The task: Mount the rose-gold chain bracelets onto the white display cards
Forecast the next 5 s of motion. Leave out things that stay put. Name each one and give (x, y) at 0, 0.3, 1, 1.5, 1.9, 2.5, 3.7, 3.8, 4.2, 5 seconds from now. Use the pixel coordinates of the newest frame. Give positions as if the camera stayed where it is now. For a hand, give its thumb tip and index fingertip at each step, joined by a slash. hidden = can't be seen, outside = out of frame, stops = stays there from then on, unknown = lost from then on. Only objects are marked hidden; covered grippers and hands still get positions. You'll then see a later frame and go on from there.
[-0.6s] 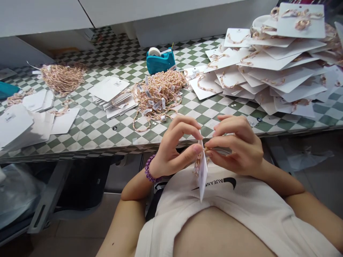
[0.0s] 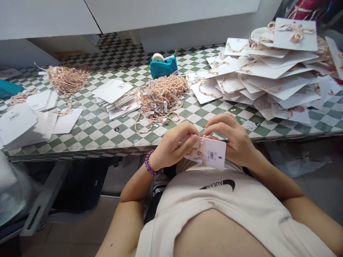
white display card: (208, 153) (206, 153) (209, 168) (208, 168) (211, 168) (214, 171) (214, 171) (214, 172) (212, 174) (207, 169)
rose-gold chain bracelet: (199, 154) (201, 156) (200, 167) (200, 169) (202, 170) (204, 175) (203, 175) (203, 176) (202, 177) (200, 176)
left hand: (199, 137)/(198, 141) (204, 145)/(198, 141) (207, 151)/(199, 150) (209, 155)/(196, 152) (209, 155)/(198, 151) (212, 159)/(201, 157) (213, 159)/(199, 158) (215, 162)/(200, 160) (214, 161)/(200, 163) (206, 162)/(208, 159)
right hand: (204, 139)/(204, 136) (204, 139)/(203, 139) (207, 147)/(206, 149) (208, 150)/(207, 150) (209, 148)/(209, 148) (209, 160)/(213, 160) (212, 154)/(211, 158) (212, 156)/(211, 160) (209, 161)/(209, 164) (207, 160)/(202, 164)

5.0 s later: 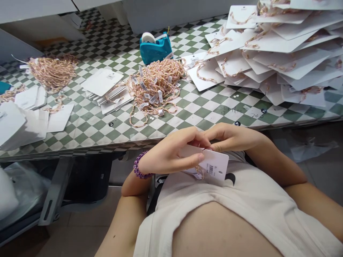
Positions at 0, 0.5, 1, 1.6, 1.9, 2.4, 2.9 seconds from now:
white display card: (206, 163) (202, 122) (203, 120) (193, 115) (191, 113) (186, 112) (204, 111)
rose-gold chain bracelet: (199, 171) (198, 134) (204, 132) (197, 127) (197, 124) (194, 120) (199, 114)
left hand: (206, 156)/(208, 153) (188, 116)/(185, 116) (193, 116)/(183, 119) (184, 117)/(182, 106) (176, 112)/(180, 105) (182, 116)/(178, 106) (212, 148)/(216, 125)
right hand: (206, 153)/(202, 157) (215, 118)/(206, 109) (221, 109)/(217, 95) (210, 113)/(202, 111) (202, 143)/(206, 123) (194, 131)/(198, 130) (203, 157)/(212, 102)

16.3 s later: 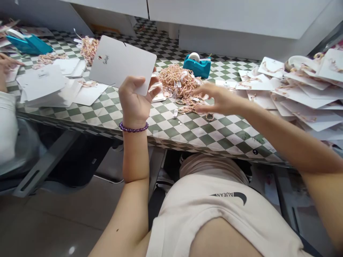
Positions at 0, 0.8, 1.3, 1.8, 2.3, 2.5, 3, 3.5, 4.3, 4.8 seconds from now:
white display card: (123, 65) (142, 64) (191, 90) (209, 102) (228, 128) (224, 116) (219, 109) (239, 130) (238, 134) (239, 137)
rose-gold chain bracelet: hidden (235, 100) (239, 82) (246, 55) (231, 44) (225, 68) (221, 118) (235, 134) (233, 140) (234, 142)
left hand: (144, 79)/(142, 73) (164, 87)/(161, 90) (202, 116)/(195, 113) (212, 124)/(208, 120) (225, 145)/(215, 140) (227, 127)/(217, 126) (216, 106)/(212, 107) (226, 113)/(233, 112) (238, 127)/(224, 124) (241, 130)/(225, 121)

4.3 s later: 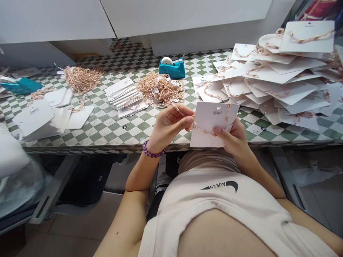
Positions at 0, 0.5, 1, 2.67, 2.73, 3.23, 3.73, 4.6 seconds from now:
white display card: (214, 125) (215, 127) (217, 127) (218, 120) (218, 120) (214, 121) (191, 109) (188, 109)
rose-gold chain bracelet: (206, 131) (207, 133) (209, 131) (209, 127) (210, 127) (208, 132) (206, 129) (208, 110)
left hand: (199, 120)/(193, 118) (200, 122)/(191, 116) (198, 121)/(195, 118) (194, 110)/(186, 131) (193, 109)/(185, 128) (203, 117)/(201, 122) (180, 105)/(183, 106) (177, 103)/(180, 106)
right hand: (213, 129)/(214, 118) (214, 131)/(215, 123) (218, 131)/(218, 122) (217, 125)/(218, 117) (217, 126)/(217, 118) (210, 125)/(212, 118) (219, 119)/(226, 99) (238, 109)/(232, 109)

